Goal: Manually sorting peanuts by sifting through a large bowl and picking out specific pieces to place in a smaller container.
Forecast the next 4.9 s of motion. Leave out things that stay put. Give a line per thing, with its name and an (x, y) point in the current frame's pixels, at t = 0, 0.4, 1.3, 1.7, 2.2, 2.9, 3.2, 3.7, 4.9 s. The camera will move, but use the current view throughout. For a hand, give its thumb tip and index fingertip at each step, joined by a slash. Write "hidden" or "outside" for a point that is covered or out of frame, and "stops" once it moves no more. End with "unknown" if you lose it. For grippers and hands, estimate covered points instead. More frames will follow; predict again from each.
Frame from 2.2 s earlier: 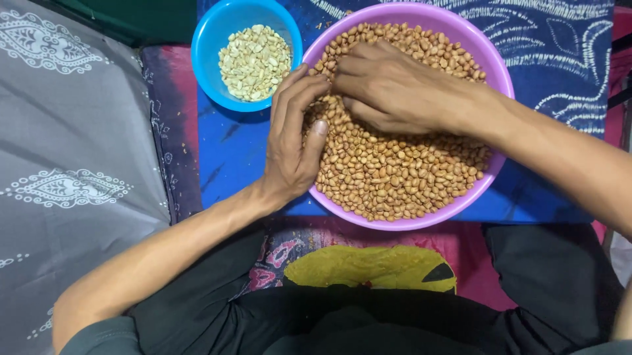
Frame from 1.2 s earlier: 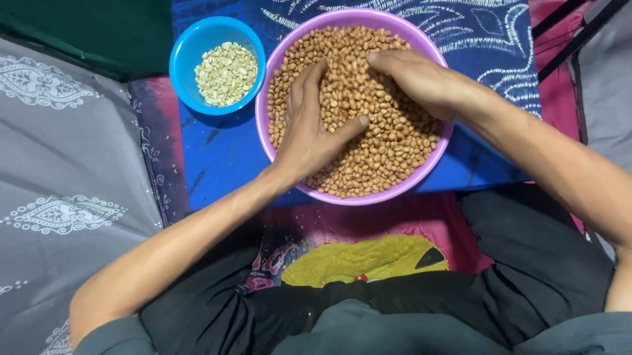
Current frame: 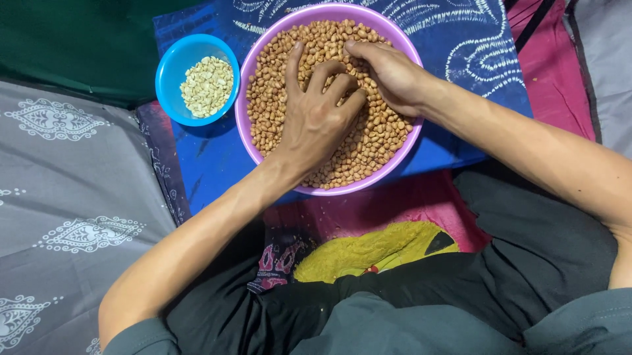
handful of brown peanuts: (363, 74) (369, 73) (374, 68) (328, 77) (329, 78) (331, 79) (305, 91) (351, 68) hidden
left hand: (357, 95)/(360, 92) (360, 86)/(357, 77) (292, 96)/(286, 62) (301, 110)/(286, 62) (296, 107)/(292, 66) (290, 101)/(290, 65) (287, 99)/(289, 64) (293, 98)/(291, 63) (301, 86)/(305, 71)
right hand: (351, 47)/(336, 60) (355, 43)/(346, 64) (364, 38)/(355, 56) (327, 36)/(304, 48) (373, 33)/(379, 42) (332, 40)/(329, 67) (291, 54)/(289, 81) (339, 46)/(343, 39) (333, 85)/(319, 85)

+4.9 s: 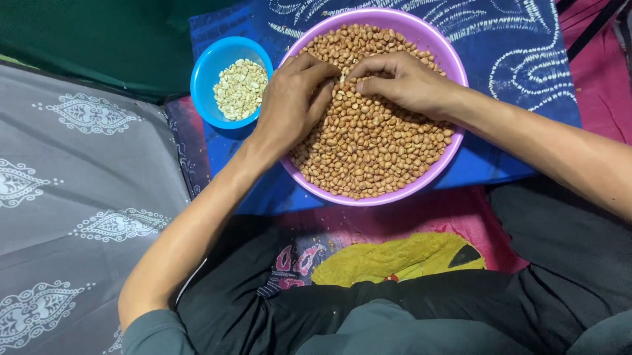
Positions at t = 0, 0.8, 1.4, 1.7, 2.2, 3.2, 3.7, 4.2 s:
left hand: (330, 89)/(335, 74) (339, 91)/(334, 89) (220, 66)/(213, 59) (235, 72)/(232, 63) (270, 80)/(274, 69) (296, 67)/(306, 55) (335, 82)/(337, 75) (314, 60)/(325, 52)
right hand: (362, 89)/(347, 88) (357, 95)/(348, 92) (360, 80)/(353, 76) (347, 81)/(339, 71) (362, 43)/(361, 40) (350, 68)/(328, 64) (372, 67)/(365, 64) (346, 47)/(347, 42)

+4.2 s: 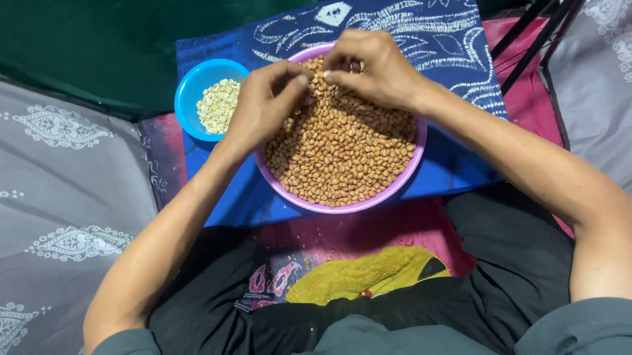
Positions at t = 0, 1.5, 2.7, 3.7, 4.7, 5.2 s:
left hand: (303, 83)/(311, 77) (308, 112)/(312, 92) (253, 75)/(248, 70) (304, 95)/(320, 87) (280, 121)/(283, 96) (277, 127)/(285, 104)
right hand: (329, 75)/(330, 71) (345, 89)/(322, 88) (370, 80)/(358, 73) (367, 67)/(354, 65) (341, 82)/(343, 77) (337, 79)/(337, 74)

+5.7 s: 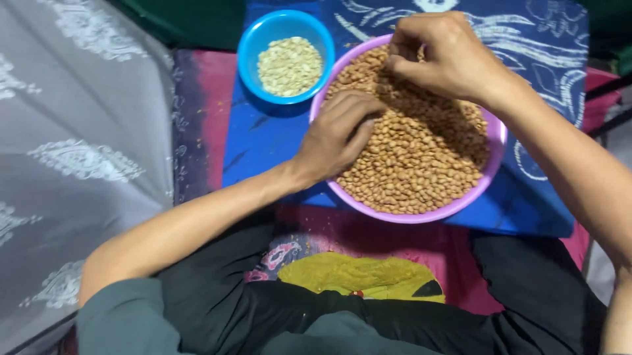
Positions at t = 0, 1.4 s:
left hand: (370, 124)/(382, 109) (358, 108)/(363, 81)
right hand: (398, 62)/(402, 55) (417, 66)/(395, 102)

